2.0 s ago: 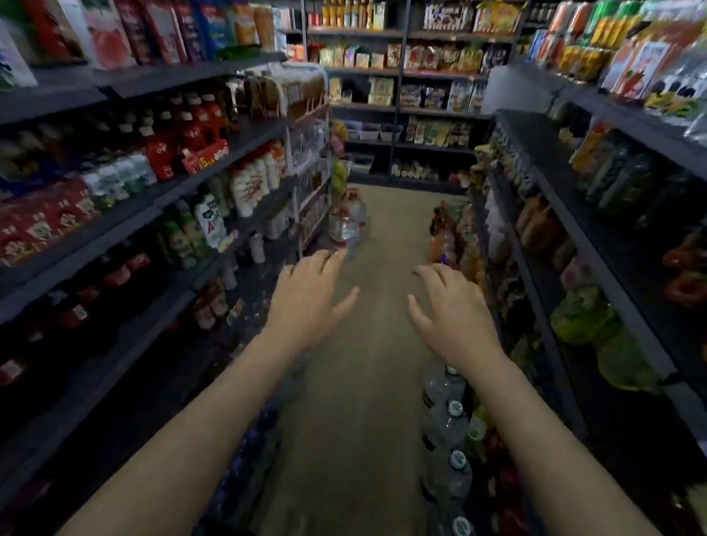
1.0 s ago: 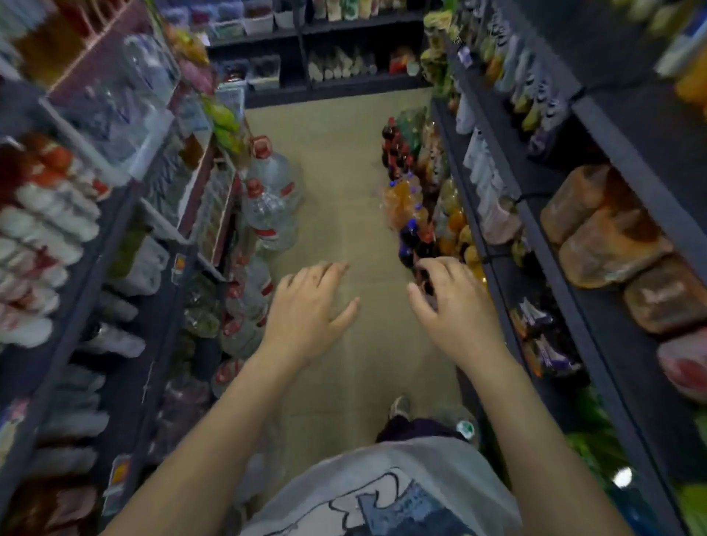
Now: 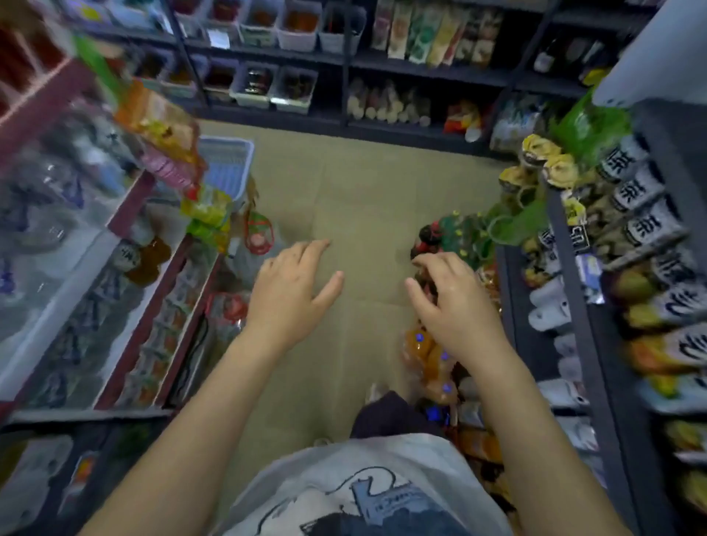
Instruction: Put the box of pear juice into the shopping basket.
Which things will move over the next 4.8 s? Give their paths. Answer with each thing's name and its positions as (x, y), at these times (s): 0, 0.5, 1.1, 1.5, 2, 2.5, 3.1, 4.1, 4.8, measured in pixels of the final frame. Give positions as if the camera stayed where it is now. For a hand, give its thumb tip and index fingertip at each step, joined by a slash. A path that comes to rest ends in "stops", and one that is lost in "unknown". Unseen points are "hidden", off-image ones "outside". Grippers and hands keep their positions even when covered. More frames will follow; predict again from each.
left hand: (337, 275)/(321, 251) (372, 46)/(356, 44) outside outside outside outside outside outside outside
right hand: (413, 280)/(421, 266) (404, 52)/(405, 48) outside outside outside outside outside outside outside

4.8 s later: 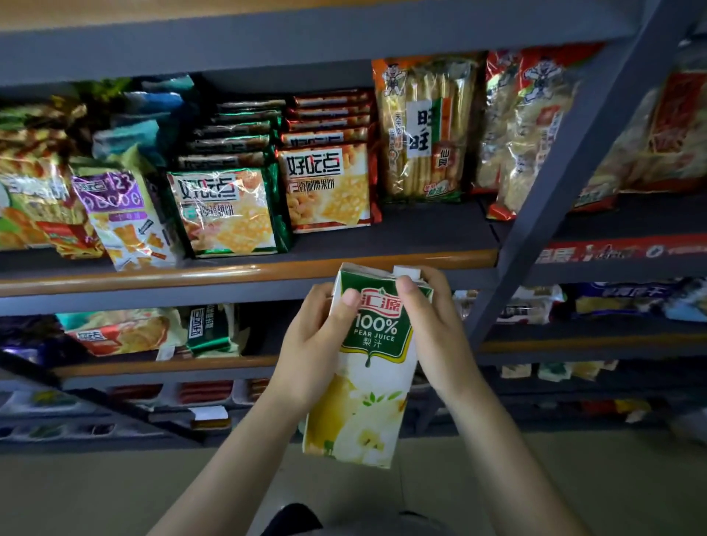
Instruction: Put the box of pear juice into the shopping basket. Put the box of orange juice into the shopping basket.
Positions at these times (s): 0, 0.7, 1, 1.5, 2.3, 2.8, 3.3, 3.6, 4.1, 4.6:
green and white pear juice carton: (366, 367) outside outside outside outside outside hidden hidden hidden hidden
left hand: (357, 289)/(363, 291) (30, 337)/(96, 328) outside/(25, 464) outside outside outside outside/(84, 7) outside outside outside
right hand: (403, 285)/(396, 280) (30, 346)/(102, 335) outside/(56, 437) outside outside outside (195, 244)/(298, 193) outside outside outside

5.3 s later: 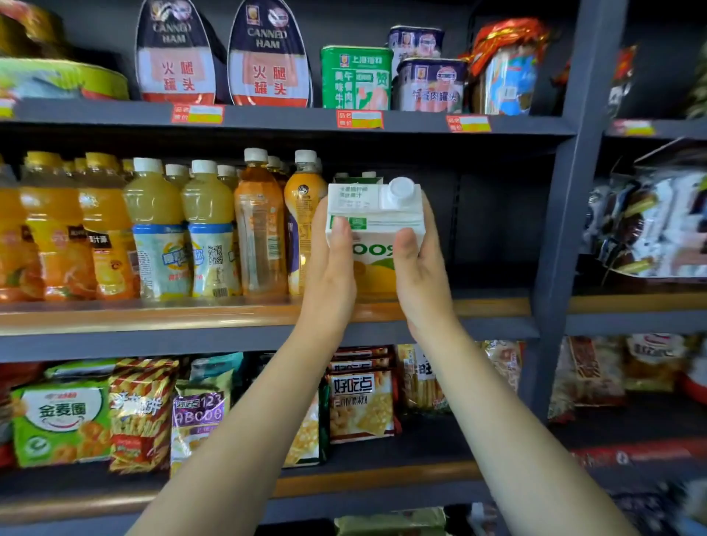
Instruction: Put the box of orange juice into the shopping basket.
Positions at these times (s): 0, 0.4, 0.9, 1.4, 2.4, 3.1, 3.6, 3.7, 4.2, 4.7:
orange juice carton: (374, 238) (355, 273) (213, 522) outside outside outside outside outside outside outside
left hand: (344, 215)/(360, 192) (328, 208)/(328, 187) (218, 423)/(235, 421) outside outside outside outside outside outside outside
right hand: (402, 224)/(403, 181) (406, 216)/(386, 180) (255, 432)/(263, 415) outside outside outside outside outside outside outside

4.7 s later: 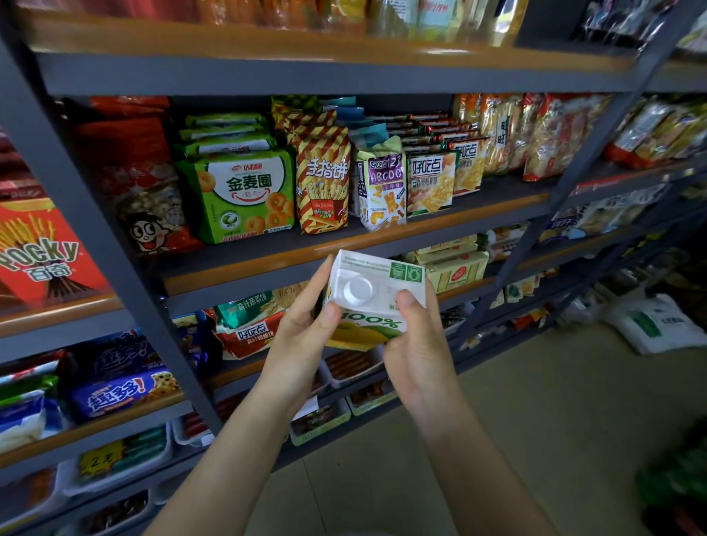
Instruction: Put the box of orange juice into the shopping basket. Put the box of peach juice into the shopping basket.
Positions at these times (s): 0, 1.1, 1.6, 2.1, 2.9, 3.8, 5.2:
orange juice carton: (372, 301) (410, 446) outside outside outside hidden hidden
left hand: (352, 299)/(343, 258) (465, 384)/(459, 398) outside outside outside (563, 44)/outside (544, 22)/outside
right hand: (387, 292)/(388, 261) (436, 398)/(446, 366) outside outside outside (625, 40)/(619, 37) outside

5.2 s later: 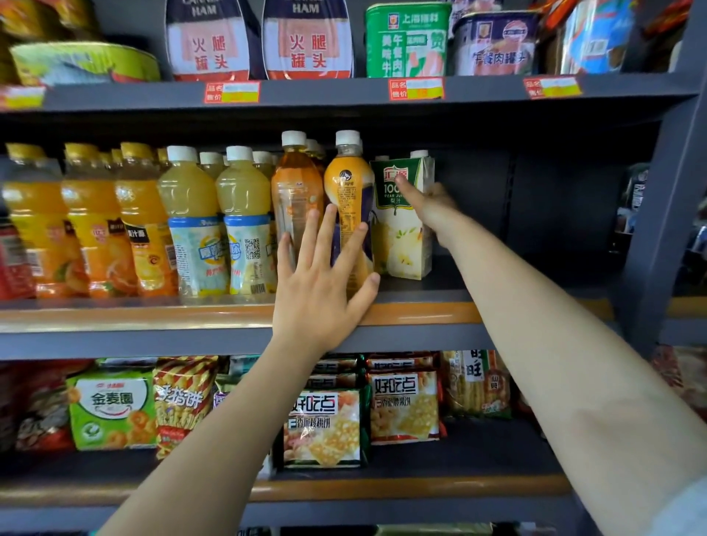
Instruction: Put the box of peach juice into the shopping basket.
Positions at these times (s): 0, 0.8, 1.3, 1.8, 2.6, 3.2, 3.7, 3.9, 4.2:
green and white pear juice carton: (402, 217) (456, 217) (398, 415) outside outside outside outside outside outside
left hand: (371, 272)/(357, 222) (370, 265)/(359, 223) (385, 361)/(373, 326) (342, 491)/(354, 488) outside outside outside outside outside
right hand: (398, 172)/(422, 188) (477, 149)/(462, 166) (415, 301)/(411, 317) (398, 503)/(390, 483) outside outside outside/(438, 529) outside/(417, 523) outside

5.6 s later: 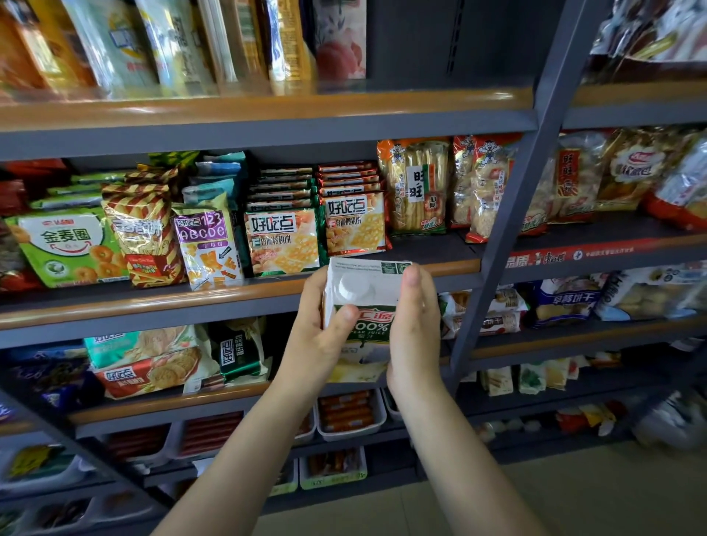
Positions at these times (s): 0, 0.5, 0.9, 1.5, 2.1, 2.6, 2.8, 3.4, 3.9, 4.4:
green and white pear juice carton: (367, 318) (355, 349) (352, 347) (350, 342) (353, 346) (305, 363) (257, 381) outside outside outside
left hand: (361, 299)/(348, 269) (347, 258)/(357, 259) (365, 278)/(343, 252) (355, 265)/(369, 294) (330, 266)/(350, 270) (329, 296)/(348, 304) (288, 322)/(318, 326) outside outside outside
right hand: (406, 266)/(383, 266) (369, 273)/(369, 276) (374, 265)/(359, 254) (377, 272)/(353, 278) (393, 257)/(363, 265) (349, 317)/(353, 296) (307, 345)/(321, 315) outside outside outside

